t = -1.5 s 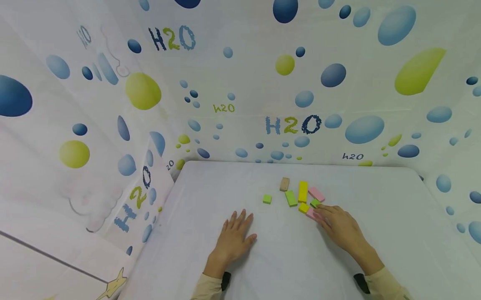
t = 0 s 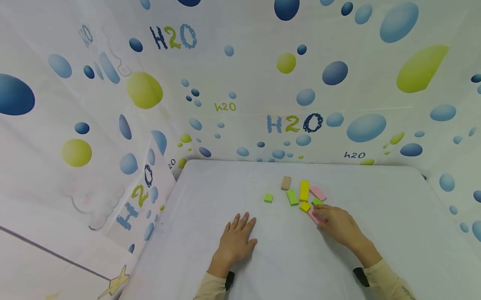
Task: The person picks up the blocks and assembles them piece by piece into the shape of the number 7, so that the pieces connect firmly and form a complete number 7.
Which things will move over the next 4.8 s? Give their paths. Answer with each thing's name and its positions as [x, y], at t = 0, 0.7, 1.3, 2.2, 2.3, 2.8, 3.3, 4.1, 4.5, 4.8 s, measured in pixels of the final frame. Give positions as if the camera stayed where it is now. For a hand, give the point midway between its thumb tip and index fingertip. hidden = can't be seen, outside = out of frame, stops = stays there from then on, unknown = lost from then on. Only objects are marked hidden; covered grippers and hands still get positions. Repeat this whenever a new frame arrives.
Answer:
pink rectangular block: [313, 216] [313, 218] [313, 220] [310, 224] [310, 225] [308, 228] [307, 230] [305, 234] [303, 236] [302, 238]
right hand: [310, 218] [307, 222] [307, 222] [304, 226] [303, 227] [302, 230] [300, 231] [298, 234] [297, 237] [295, 239]

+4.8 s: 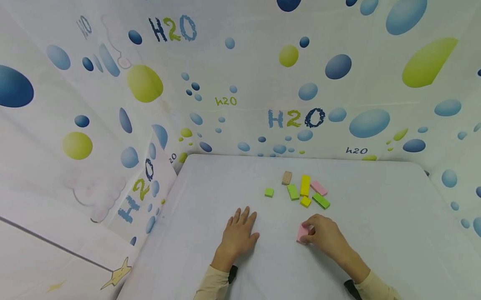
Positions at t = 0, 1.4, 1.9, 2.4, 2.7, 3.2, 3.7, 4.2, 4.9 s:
green rectangular block: [321, 201] [321, 201] [321, 201] [321, 199] [321, 199] [320, 199] [319, 201] [318, 204] [313, 213]
left hand: [250, 223] [257, 224] [265, 228] [276, 232] [282, 236] [291, 237] [293, 234] [293, 234] [292, 241]
right hand: [296, 234] [303, 220] [318, 204] [316, 201] [315, 200] [315, 201] [314, 201] [312, 203] [305, 212]

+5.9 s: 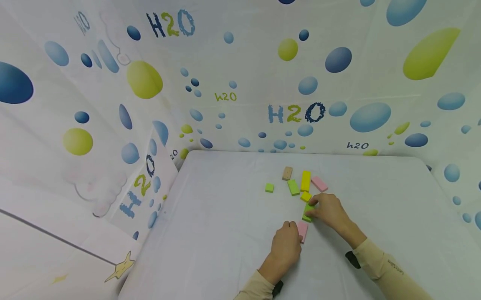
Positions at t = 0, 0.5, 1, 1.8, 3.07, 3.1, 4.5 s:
green rectangular block: [308, 212] [306, 213] [305, 215] [305, 216] [304, 217] [304, 217] [303, 222]

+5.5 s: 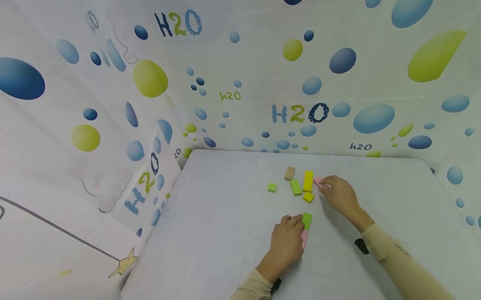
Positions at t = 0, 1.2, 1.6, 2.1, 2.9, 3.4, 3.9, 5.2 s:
pink rectangular block: [322, 183] [321, 185] [321, 188] [320, 192] [317, 196] [316, 199] [314, 201] [309, 205]
right hand: [315, 186] [314, 183] [315, 187] [314, 191] [311, 195] [309, 197] [306, 199] [301, 205]

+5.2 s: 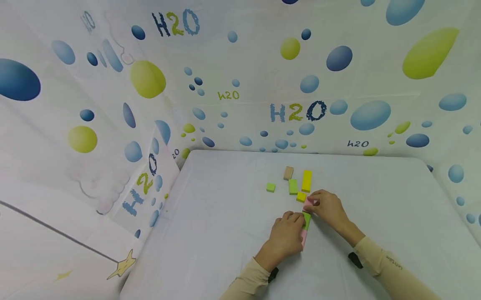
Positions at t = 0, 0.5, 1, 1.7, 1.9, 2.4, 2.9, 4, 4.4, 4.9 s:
right hand: [301, 203] [300, 204] [301, 205] [304, 203] [305, 203] [305, 203] [306, 195] [300, 179] stops

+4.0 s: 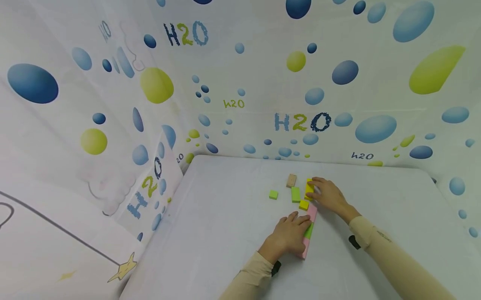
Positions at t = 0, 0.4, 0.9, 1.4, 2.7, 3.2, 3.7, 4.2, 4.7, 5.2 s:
long yellow block: [310, 189] [310, 189] [313, 190] [315, 191] [316, 194] [316, 195] [315, 196] stops
right hand: [302, 188] [303, 188] [306, 189] [309, 191] [309, 195] [308, 196] [308, 196] stops

